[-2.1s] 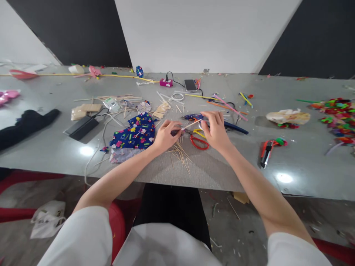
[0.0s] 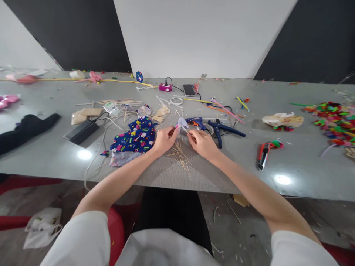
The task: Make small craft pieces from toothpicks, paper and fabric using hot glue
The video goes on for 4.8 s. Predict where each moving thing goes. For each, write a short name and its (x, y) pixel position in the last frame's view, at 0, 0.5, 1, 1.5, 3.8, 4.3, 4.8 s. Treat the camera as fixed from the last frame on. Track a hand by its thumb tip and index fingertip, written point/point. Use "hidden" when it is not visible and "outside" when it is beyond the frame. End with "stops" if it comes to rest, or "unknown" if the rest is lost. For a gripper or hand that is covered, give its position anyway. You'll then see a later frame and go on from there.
small blue patterned fabric umbrella on a stick: (183, 123) (182, 125) (183, 129) (185, 129) (176, 132) stops
yellow plastic tissue pack: (283, 120) (283, 120) (283, 120) (283, 120) (295, 123) (284, 127) (271, 132)
left hand: (178, 128)/(176, 136) (176, 128)/(180, 125) (178, 128)/(181, 127) (178, 128)/(179, 127) (165, 121)/(169, 124) (162, 121)/(166, 126) (171, 126)/(174, 124)
right hand: (189, 136)/(187, 134) (190, 135)/(188, 135) (190, 135)/(188, 135) (191, 135)/(191, 138) (292, 104)/(303, 115) unknown

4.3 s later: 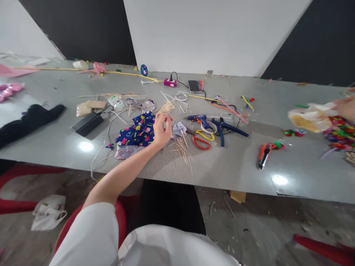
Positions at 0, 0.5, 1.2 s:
yellow plastic tissue pack: (289, 129) (275, 133) (275, 133)
white paper tissue: hidden (256, 103) (186, 209)
left hand: (168, 118)/(172, 122) (177, 123)/(180, 122) (177, 206)/(181, 203)

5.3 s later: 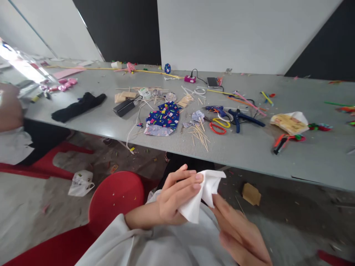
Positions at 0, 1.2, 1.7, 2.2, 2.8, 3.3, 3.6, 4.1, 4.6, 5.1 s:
yellow plastic tissue pack: (290, 123) (290, 123) (290, 123) (290, 123) (290, 123) (290, 123) (290, 123) (306, 122) (314, 122) (314, 122)
white paper tissue: (202, 192) outside hidden hidden (202, 191) (194, 191) (172, 174) hidden hidden hidden
left hand: (199, 197)/(201, 183) (166, 190)/(172, 184) (167, 190)/(175, 187) (171, 190)/(181, 186) (192, 180)/(211, 183) (196, 184)/(199, 187) (173, 167)/(173, 171) (155, 163)/(155, 164) (160, 150)/(155, 161) (206, 126)/(197, 135)

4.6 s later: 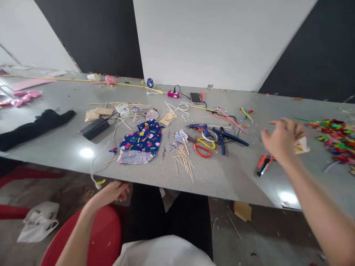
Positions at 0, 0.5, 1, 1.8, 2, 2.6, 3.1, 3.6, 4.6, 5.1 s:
small blue patterned fabric umbrella on a stick: (181, 137) (181, 137) (181, 136) (178, 124) (180, 121) (196, 129) (192, 131) (198, 133) (197, 134) (193, 133)
left hand: (135, 181)/(129, 195) (187, 152)/(178, 162) (189, 147)/(183, 150) (179, 136)/(177, 139) (180, 133)/(178, 137) (187, 141)/(187, 142) (186, 141)/(186, 141) (187, 144)/(187, 146) (187, 143)/(188, 143) (185, 140)/(188, 135)
right hand: (264, 128)/(269, 124) (186, 136)/(188, 136) (193, 136)/(192, 137) (191, 142)/(189, 143) (191, 139)/(190, 141) (198, 136)/(205, 123) (194, 135)/(194, 132) (199, 132)/(198, 130) (197, 133)/(195, 131) (197, 134)/(194, 131)

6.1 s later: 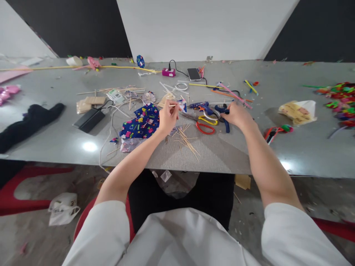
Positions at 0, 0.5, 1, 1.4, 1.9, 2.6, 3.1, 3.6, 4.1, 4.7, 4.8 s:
small blue patterned fabric umbrella on a stick: (182, 106) (182, 108) (185, 102) (181, 103) (180, 106) (179, 107) (181, 110) (181, 112) (182, 115) (187, 120) (188, 117)
wooden toothpick: hidden hidden hidden hidden hidden (185, 129) (187, 122) (190, 120) (191, 118) (193, 127) (192, 127)
left hand: (178, 105)/(178, 105) (176, 101)/(177, 104) (180, 103)/(175, 107) (180, 108)/(180, 107) (180, 112)/(179, 111) (181, 105)/(178, 112) (182, 110)/(181, 113) (181, 116)/(180, 118) (177, 122)/(184, 115) (180, 120)/(185, 121) (181, 120)/(186, 121)

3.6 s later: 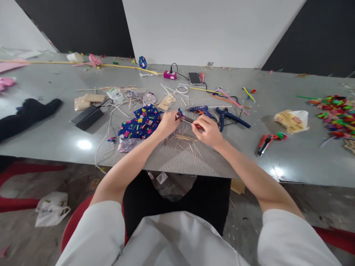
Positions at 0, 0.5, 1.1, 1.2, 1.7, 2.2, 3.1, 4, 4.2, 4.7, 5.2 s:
small blue patterned fabric umbrella on a stick: (181, 115) (181, 117) (187, 122) (188, 120) (188, 118) (187, 127) (190, 130) stops
wooden toothpick: (189, 123) (190, 121) (192, 130) (191, 130) (191, 126) (195, 123) (194, 124) hidden hidden hidden hidden
left hand: (180, 118)/(180, 120) (177, 124)/(184, 118) (179, 123)/(185, 124) (180, 122)/(185, 123) (185, 117)/(183, 117) (190, 122)/(186, 126) (188, 127)/(188, 127) stops
right hand: (193, 126)/(192, 128) (196, 125)/(193, 126) (194, 134)/(195, 136) (194, 133)/(194, 135) (195, 131)/(196, 132) (198, 129)/(203, 133) (195, 127)/(194, 128) (192, 129)/(191, 129) stops

